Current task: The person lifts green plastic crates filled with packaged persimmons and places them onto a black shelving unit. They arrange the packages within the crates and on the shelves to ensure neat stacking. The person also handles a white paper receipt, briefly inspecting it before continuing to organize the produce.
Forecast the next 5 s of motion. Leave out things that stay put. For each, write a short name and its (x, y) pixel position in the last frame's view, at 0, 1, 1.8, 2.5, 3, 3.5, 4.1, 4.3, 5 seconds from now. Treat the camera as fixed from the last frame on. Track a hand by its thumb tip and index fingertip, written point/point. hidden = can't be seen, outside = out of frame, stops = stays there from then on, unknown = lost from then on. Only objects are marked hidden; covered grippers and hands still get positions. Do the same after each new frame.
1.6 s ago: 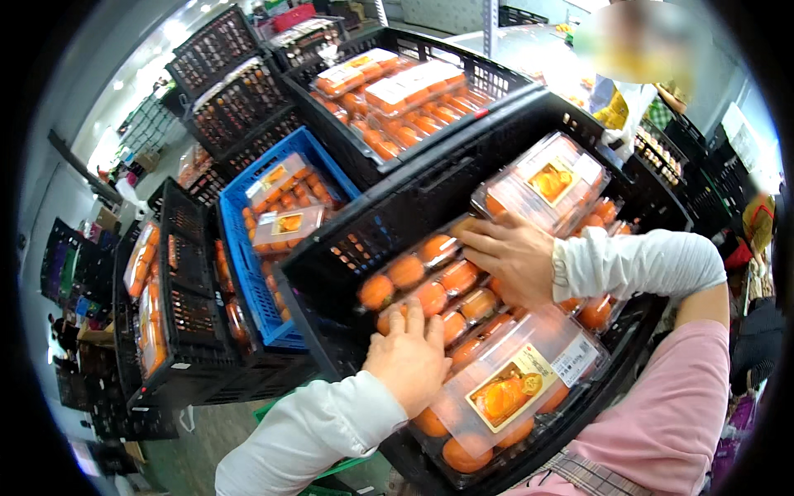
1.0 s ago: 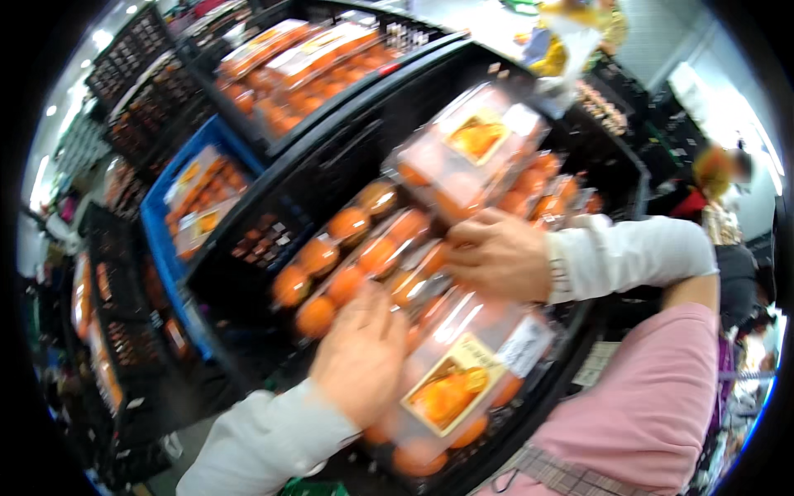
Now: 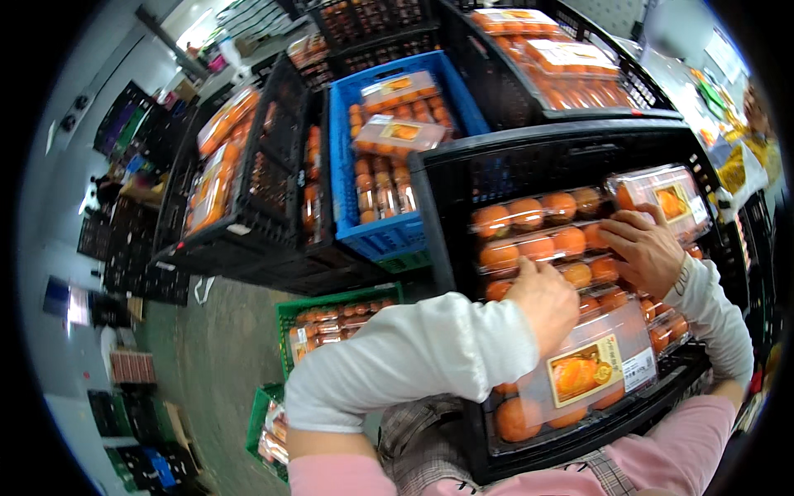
clear persimmon pack with picture label and white sticker: (399, 136) (399, 136) (396, 133) (416, 143) (407, 129) (403, 130) (411, 116) (409, 131) (399, 120)
left hand: (554, 313)/(552, 289) (279, 153)/(278, 134) (328, 156)/(345, 138) (386, 165)/(421, 124) (371, 199)/(386, 183) (353, 121)/(339, 120) (342, 111)/(332, 110) (343, 110)/(334, 109) (344, 111)/(340, 105)
right hand: (620, 258)/(607, 234) (464, 359)/(432, 279) (501, 116)/(505, 91) (461, 141)/(499, 147) (465, 143)/(495, 152) (395, 162)/(383, 133) (423, 146)/(395, 114) (409, 162)/(389, 132) (410, 149)/(383, 116)

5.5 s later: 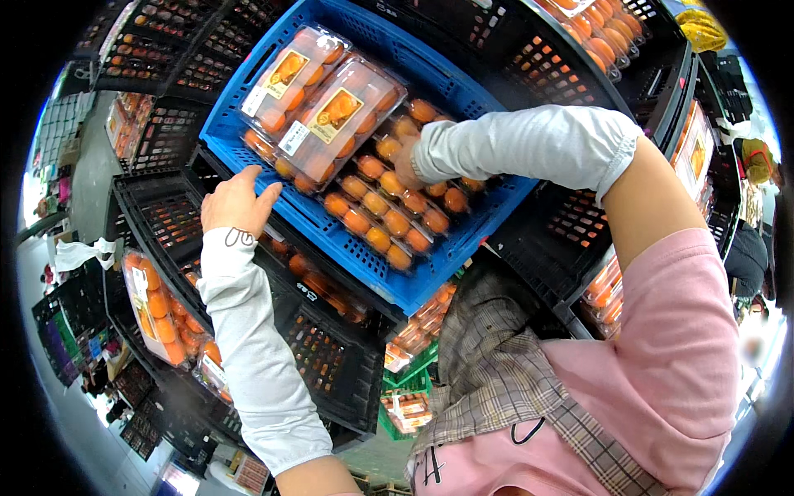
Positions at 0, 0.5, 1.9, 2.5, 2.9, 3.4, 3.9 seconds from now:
left hand: (276, 187)/(255, 172) (275, 188)/(255, 171) (263, 205)/(246, 188) (268, 207)/(251, 192) (267, 204)/(253, 188) (275, 199)/(259, 181) (283, 199)/(267, 181)
right hand: (419, 180)/(414, 174) (419, 137)/(416, 131) (570, 34)/(565, 30) outside outside outside (560, 34)/(577, 5)

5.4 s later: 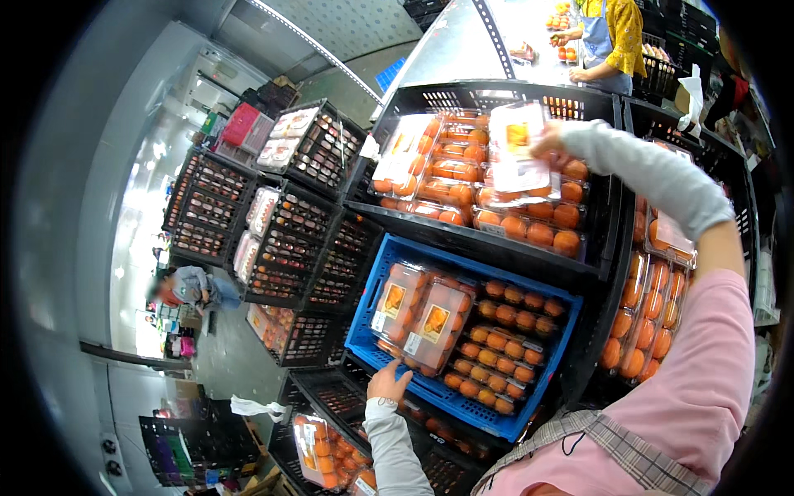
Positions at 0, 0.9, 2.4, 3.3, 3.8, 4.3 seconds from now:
clear persimmon pack with picture label: (521, 151) (562, 168) (562, 168) (562, 168) hidden hidden
clear persimmon pack with picture label: (406, 155) (429, 156) (512, 152) (512, 152) hidden hidden
left hand: (409, 375)/(396, 363) (405, 381)/(393, 370) (404, 381)/(391, 371) (411, 368)/(399, 350) (442, 391)/(438, 376) unknown
right hand: (534, 152)/(539, 149) (440, 187)/(441, 176) (425, 220)/(427, 171) (409, 161)/(410, 143) unknown

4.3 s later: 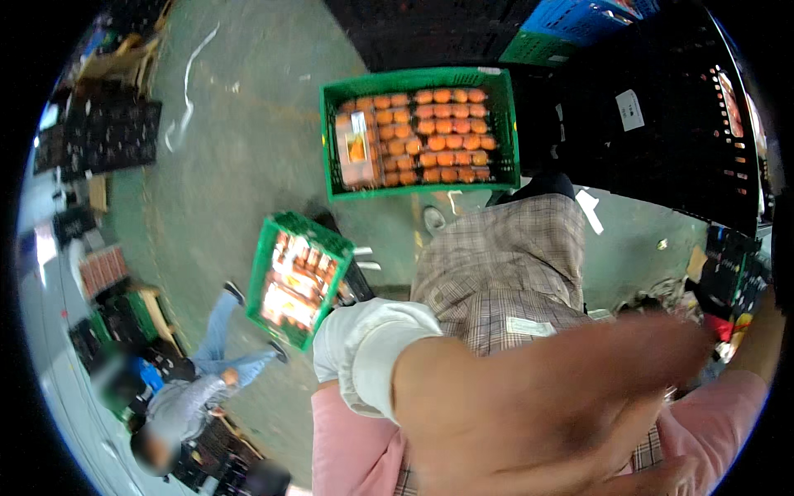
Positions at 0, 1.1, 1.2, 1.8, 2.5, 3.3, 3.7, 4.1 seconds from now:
green plastic crate of packaged persimmons: (419, 134) (419, 134) (419, 134) (428, 138) (393, 215) (302, 290) (293, 288) (286, 297)
left hand: (586, 462)/(614, 446) (309, 210)/(307, 201) (304, 201)/(303, 192) (338, 150)/(334, 152) (339, 287)/(342, 288) (358, 355)/(362, 355) (352, 338)/(356, 337) (348, 349)/(350, 357)
right hand: outside (454, 149)/(464, 138) (463, 149)/(475, 136) (519, 139)/(520, 140) (481, 116)/(490, 118) (260, 200)/(264, 186) (230, 217)/(230, 204) (242, 231)/(235, 227)

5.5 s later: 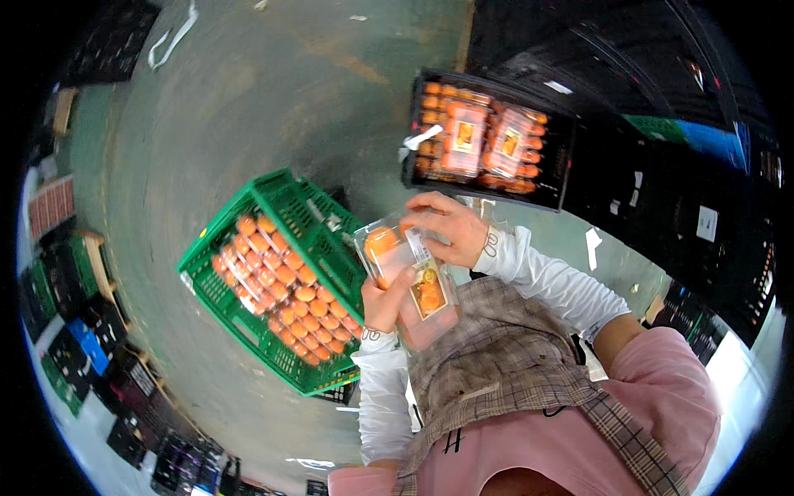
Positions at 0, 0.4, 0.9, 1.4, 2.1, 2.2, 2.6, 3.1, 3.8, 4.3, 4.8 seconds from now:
clear persimmon pack with picture label: (409, 280) (449, 257) (463, 246) (467, 246) (466, 280) (468, 281) (478, 280) (488, 274) (499, 279) (442, 297) (497, 295)
small white paper label: (418, 246) (529, 195) (565, 190) (591, 209) (588, 248) (588, 248) (596, 247) (604, 249) (605, 243) (603, 192) (526, 129)
left hand: (410, 273)/(402, 259) (483, 234)/(469, 225) (522, 232)/(502, 216) (526, 243)/(506, 224) (514, 269)/(502, 254) (515, 270)/(503, 256) (522, 267)/(509, 251) (529, 261)/(515, 249) (533, 259)/(520, 251) (450, 279)/(446, 274) (498, 279)/(491, 277)
right hand: (430, 240)/(407, 224) (510, 211)/(507, 187) (533, 206)/(531, 185) (544, 218)/(547, 196) (543, 245)/(547, 229) (546, 247)/(549, 233) (558, 243)/(557, 227) (564, 239)/(566, 230) (575, 250)/(572, 236) (587, 196)/(589, 193) (519, 132)/(519, 124)

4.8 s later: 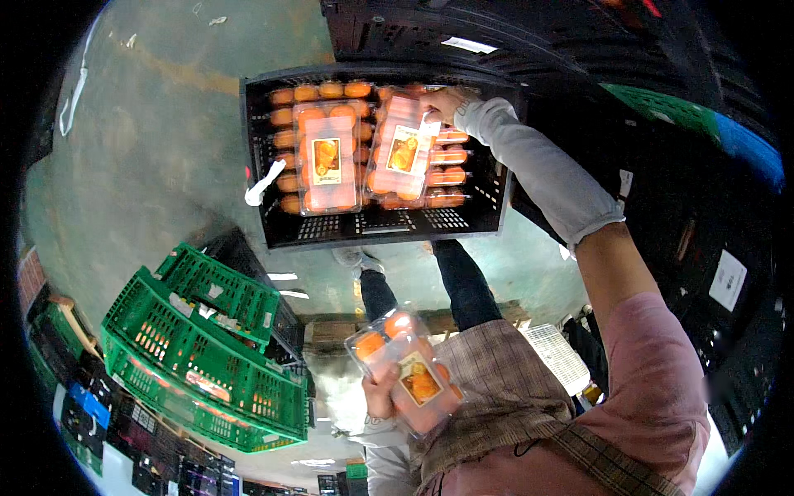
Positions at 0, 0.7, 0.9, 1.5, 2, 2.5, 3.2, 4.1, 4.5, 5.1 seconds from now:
clear persimmon pack with picture label: (404, 372) (431, 359) (431, 356) (337, 427) (250, 413) (238, 426) stops
clear persimmon pack with white sticker: hidden hidden hidden (219, 465) (219, 465) (226, 434) (212, 459) (220, 455) stops
left hand: (394, 367)/(391, 357) (424, 353)/(421, 345) (424, 354)/(420, 345) (321, 448)/(315, 433) (240, 428)/(242, 419) (252, 421)/(242, 421) (252, 393)/(247, 395) (250, 396)/(239, 391) stops
right hand: (429, 123)/(430, 110) (427, 120)/(427, 110) (425, 118)/(424, 104) (410, 230)/(403, 218) (215, 358)/(209, 348) (236, 345)/(231, 327) (215, 370)/(213, 364) (226, 356)/(223, 347) (228, 377)/(225, 372) (229, 365)/(224, 361)

